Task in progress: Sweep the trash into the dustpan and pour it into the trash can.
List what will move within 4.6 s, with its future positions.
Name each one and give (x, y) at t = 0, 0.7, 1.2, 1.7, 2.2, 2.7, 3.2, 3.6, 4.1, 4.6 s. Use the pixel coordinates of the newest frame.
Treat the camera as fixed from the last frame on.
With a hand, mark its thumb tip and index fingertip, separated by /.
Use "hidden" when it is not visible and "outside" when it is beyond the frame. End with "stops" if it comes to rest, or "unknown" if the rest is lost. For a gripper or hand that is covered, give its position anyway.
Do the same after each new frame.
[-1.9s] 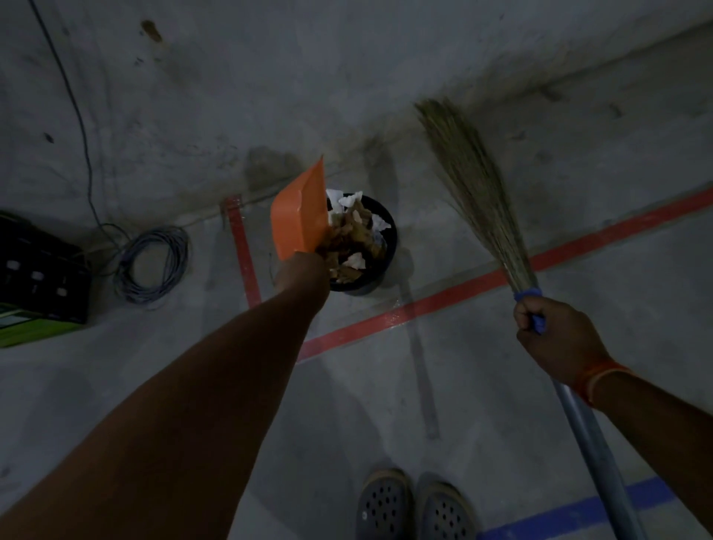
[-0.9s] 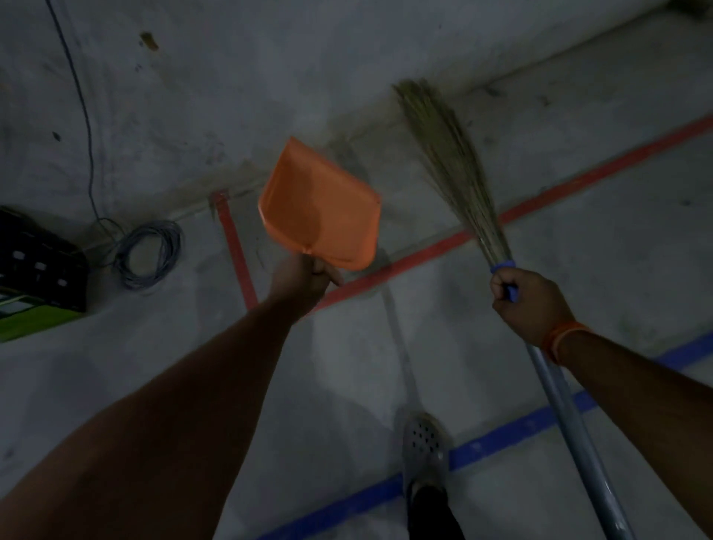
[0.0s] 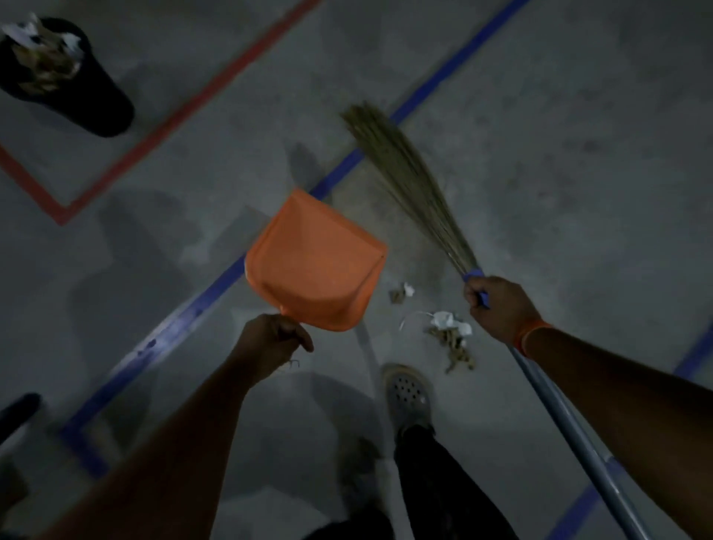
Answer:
orange plastic dustpan: (315, 263) (382, 401) (377, 409) (371, 410) (378, 389) (387, 369) (384, 352) (380, 357) (350, 378) (344, 385)
grass broom with metal handle: (470, 269) (531, 508) (495, 459) (506, 429) (516, 367) (506, 340) (517, 362) (516, 379) (513, 402) (501, 401)
large crumpled white paper: (442, 320) (442, 320) (431, 306) (405, 308) (404, 305) (404, 305) (392, 322) (388, 324) (350, 354) (329, 368)
crumpled white paper ball: (463, 328) (463, 328) (443, 316) (424, 309) (429, 307) (429, 307) (412, 337) (406, 348) (352, 381) (338, 386)
small white paper scrap: (408, 289) (408, 289) (408, 289) (387, 303) (390, 309) (390, 309) (343, 303) (323, 289) stops
clump of brown paper scraps: (455, 349) (455, 349) (427, 327) (413, 328) (411, 324) (411, 324) (402, 338) (394, 348) (348, 353) (343, 357)
piece of white string: (412, 315) (412, 315) (403, 324) (392, 332) (393, 329) (393, 329) (371, 339) (341, 325) (305, 349) (300, 357)
left hand: (287, 345)/(307, 352) (366, 474)/(382, 481) (365, 482)/(383, 491) (360, 477)/(379, 483) (375, 437)/(385, 439) (378, 416)/(390, 417) (367, 393)/(380, 393) (367, 396)/(384, 399) (352, 428)/(365, 426) (347, 434)/(360, 432)
right hand: (477, 309)/(474, 306) outside (498, 491)/(496, 490) (511, 460)/(508, 462) (526, 393)/(521, 394) (523, 360)/(518, 360) (544, 382)/(538, 386) (539, 401)/(531, 404) (524, 423)/(518, 425) (516, 424)/(508, 423)

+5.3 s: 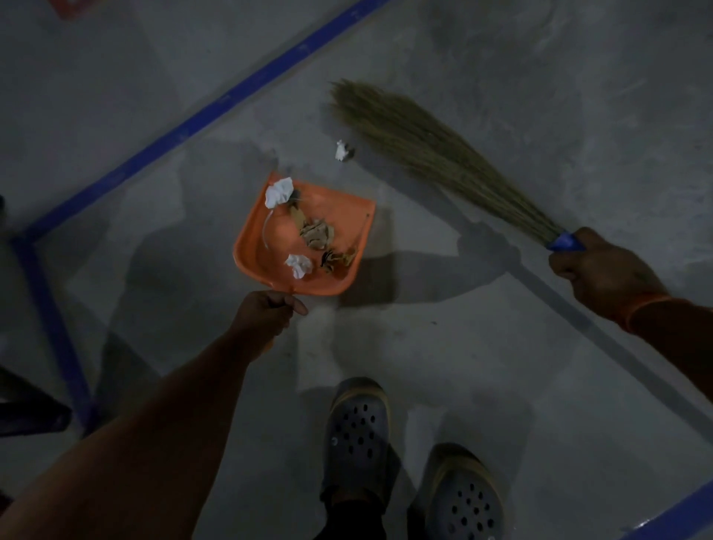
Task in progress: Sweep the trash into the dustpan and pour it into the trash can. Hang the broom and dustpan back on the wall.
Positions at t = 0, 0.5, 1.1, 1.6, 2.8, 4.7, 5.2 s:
orange plastic dustpan: (304, 237) (305, 224) (279, 201) outside outside outside outside
grass broom with metal handle: (557, 238) (504, 208) (521, 253) (439, 12) outside outside outside
large crumpled white paper: (278, 193) (284, 184) (259, 159) outside outside hidden hidden
crumpled white paper ball: (299, 265) (295, 251) (285, 232) (147, 73) outside hidden hidden
small white paper scrap: (342, 150) (341, 152) (306, 196) (225, 74) outside hidden hidden
clump of brown paper scraps: (319, 237) (317, 228) (305, 206) (153, 16) outside outside hidden
piece of white string: (265, 228) (267, 222) (252, 197) (107, 27) outside hidden hidden
left hand: (286, 313)/(302, 312) (274, 292)/(290, 290) (274, 278)/(290, 275) (100, 99)/(114, 86) outside outside outside
right hand: (574, 278)/(567, 281) (534, 241)/(522, 241) (554, 291)/(542, 293) (479, 63)/(468, 55) outside outside outside

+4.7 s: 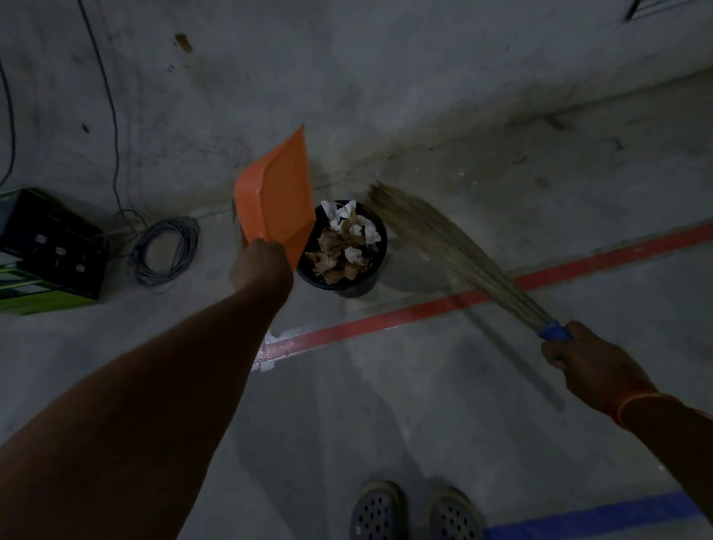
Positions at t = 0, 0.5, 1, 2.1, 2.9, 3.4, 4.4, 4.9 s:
orange plastic dustpan: (276, 200) (297, 242) (318, 224) hidden hidden hidden hidden hidden
grass broom with metal handle: (547, 327) (491, 324) (511, 304) hidden hidden hidden hidden hidden
left hand: (280, 258)/(270, 253) (330, 322)/(346, 311) (357, 339)/(377, 325) unknown
right hand: (568, 373)/(557, 372) (495, 369)/(489, 366) (505, 356)/(485, 341) unknown

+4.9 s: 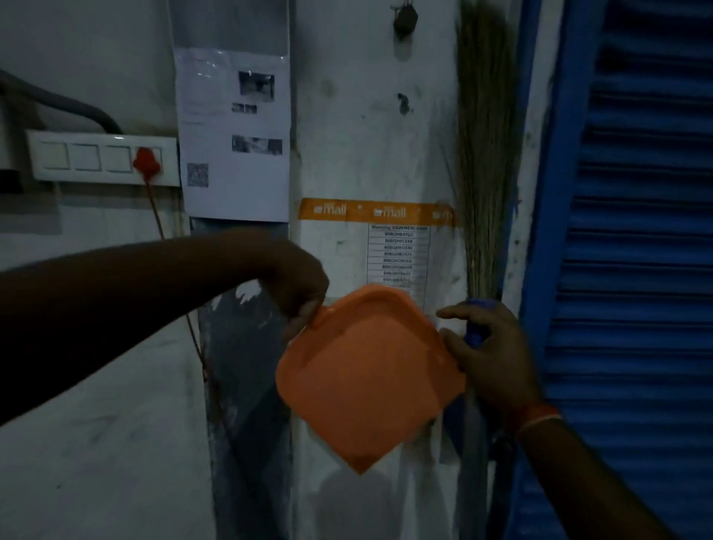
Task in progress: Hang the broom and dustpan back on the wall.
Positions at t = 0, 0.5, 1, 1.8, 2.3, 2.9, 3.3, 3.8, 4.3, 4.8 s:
orange plastic dustpan: (368, 376) (403, 325) (421, 311) (423, 305) (419, 304) (420, 312) (411, 284) (399, 222) (400, 157) (397, 164)
grass broom with metal handle: (482, 296) (479, 266) (503, 266) (498, 265) (486, 268) (492, 274) (483, 250) (472, 195) (479, 113) (479, 122)
left hand: (288, 314)/(283, 336) (359, 247)/(357, 256) (393, 184)/(395, 175) (422, 175)/(396, 211) (411, 205)/(409, 209) (397, 192)/(393, 197) (402, 120)/(409, 107) (405, 47)/(415, 34) outside (399, 29)/(401, 19)
right hand: (442, 332)/(440, 312) (454, 290)/(451, 270) (479, 288)/(472, 270) (475, 285)/(467, 269) (462, 288)/(455, 271) (472, 294)/(463, 278) (463, 268)/(453, 251) (452, 211)/(444, 192) (460, 133)/(452, 115) (460, 143)/(451, 124)

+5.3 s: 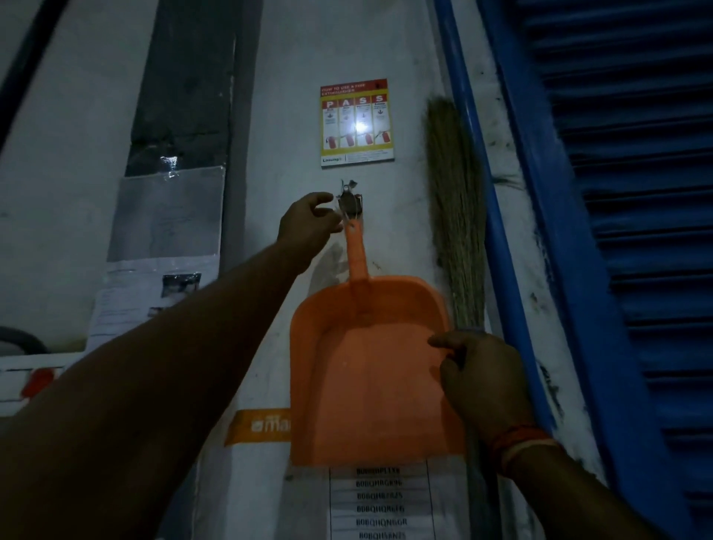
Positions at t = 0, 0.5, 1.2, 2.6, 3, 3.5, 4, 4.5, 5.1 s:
orange plastic dustpan: (373, 370) (340, 365) stops
grass broom with metal handle: (469, 327) (486, 338) (426, 309) outside hidden hidden hidden outside outside
left hand: (336, 214)/(328, 195) (331, 223)/(324, 208) outside outside outside outside outside (332, 293)/(360, 267) (401, 369)/(431, 354)
right hand: (449, 360)/(431, 336) (466, 371)/(444, 349) (400, 338)/(377, 329) outside unknown

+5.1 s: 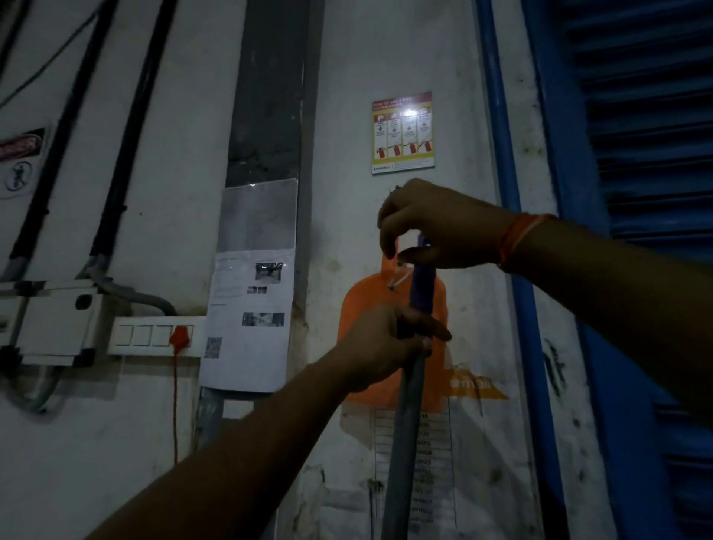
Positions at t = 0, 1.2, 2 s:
grass broom with metal handle: (397, 512) (400, 378) (415, 390)
left hand: (425, 338)/(446, 330) (401, 269)/(414, 264) (402, 278)/(413, 273)
right hand: (402, 262)/(385, 254) (402, 198)/(400, 194) (400, 197)/(403, 195)

